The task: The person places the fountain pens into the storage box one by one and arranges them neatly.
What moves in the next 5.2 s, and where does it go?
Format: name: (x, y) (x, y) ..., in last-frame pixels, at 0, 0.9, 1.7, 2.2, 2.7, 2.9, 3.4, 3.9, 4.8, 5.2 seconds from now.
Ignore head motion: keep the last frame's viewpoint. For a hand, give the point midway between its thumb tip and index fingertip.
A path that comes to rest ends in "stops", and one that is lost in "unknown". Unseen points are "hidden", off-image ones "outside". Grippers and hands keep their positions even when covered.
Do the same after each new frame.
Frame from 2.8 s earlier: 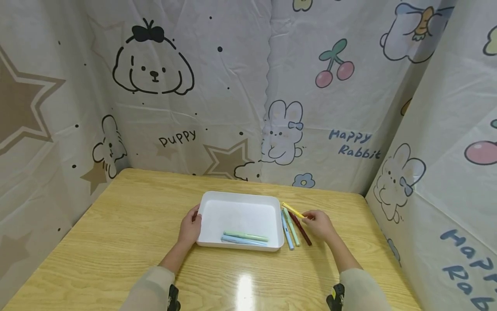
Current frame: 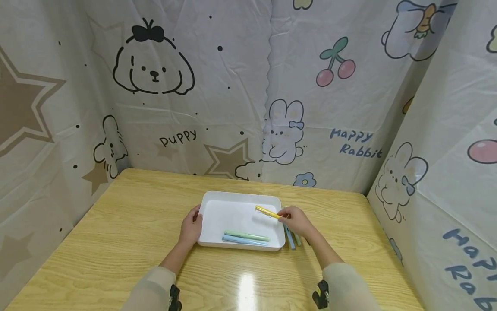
yellow fountain pen: (275, 215) (265, 216) (256, 221) (251, 223) (250, 224) (250, 225) (247, 228) stops
right hand: (277, 216) (268, 217) (259, 220) (255, 223) (253, 224) (253, 225) (251, 226) stops

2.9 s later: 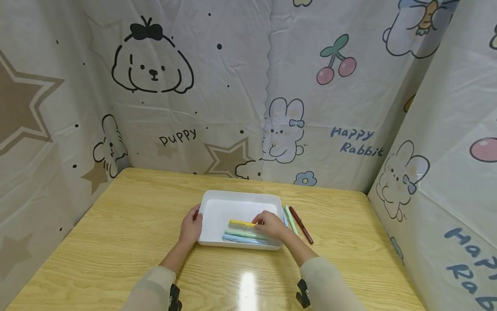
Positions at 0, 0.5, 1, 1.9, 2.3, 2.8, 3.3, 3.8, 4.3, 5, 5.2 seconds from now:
right hand: (253, 224) (251, 226) (251, 227) (250, 228) (250, 228) (250, 228) (252, 225) (259, 217) (267, 211) (282, 207) (285, 208)

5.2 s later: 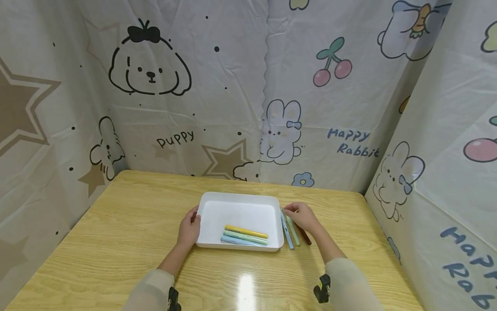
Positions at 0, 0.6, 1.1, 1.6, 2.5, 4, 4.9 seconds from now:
right hand: (283, 209) (290, 209) (292, 212) (295, 213) (296, 218) (296, 220) (298, 217)

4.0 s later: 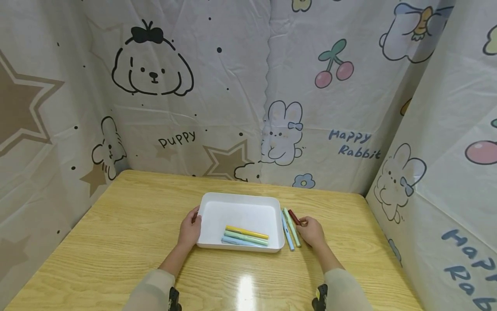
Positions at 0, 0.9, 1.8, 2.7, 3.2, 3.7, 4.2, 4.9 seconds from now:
dark red fountain pen: (300, 225) (301, 219) (300, 218) (297, 217) (296, 217) (295, 216) (292, 217) (288, 218)
right hand: (297, 221) (299, 218) (299, 217) (296, 216) (295, 215) (293, 214) (291, 215) (286, 216)

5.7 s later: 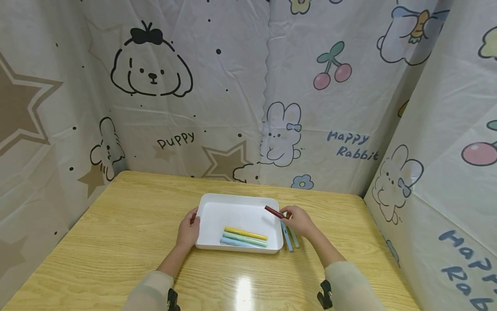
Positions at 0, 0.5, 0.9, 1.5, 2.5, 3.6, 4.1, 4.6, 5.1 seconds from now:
dark red fountain pen: (281, 216) (277, 216) (273, 217) (267, 218) (259, 218) (250, 223) (247, 225) (247, 226) (246, 229)
right hand: (279, 215) (274, 215) (271, 216) (265, 217) (257, 217) (248, 221) (245, 223) stops

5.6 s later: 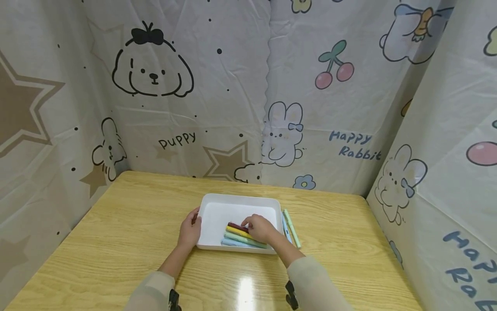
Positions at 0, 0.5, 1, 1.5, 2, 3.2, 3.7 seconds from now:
right hand: (245, 226) (246, 225) (245, 224) (249, 220) (256, 213) (281, 210) (287, 214)

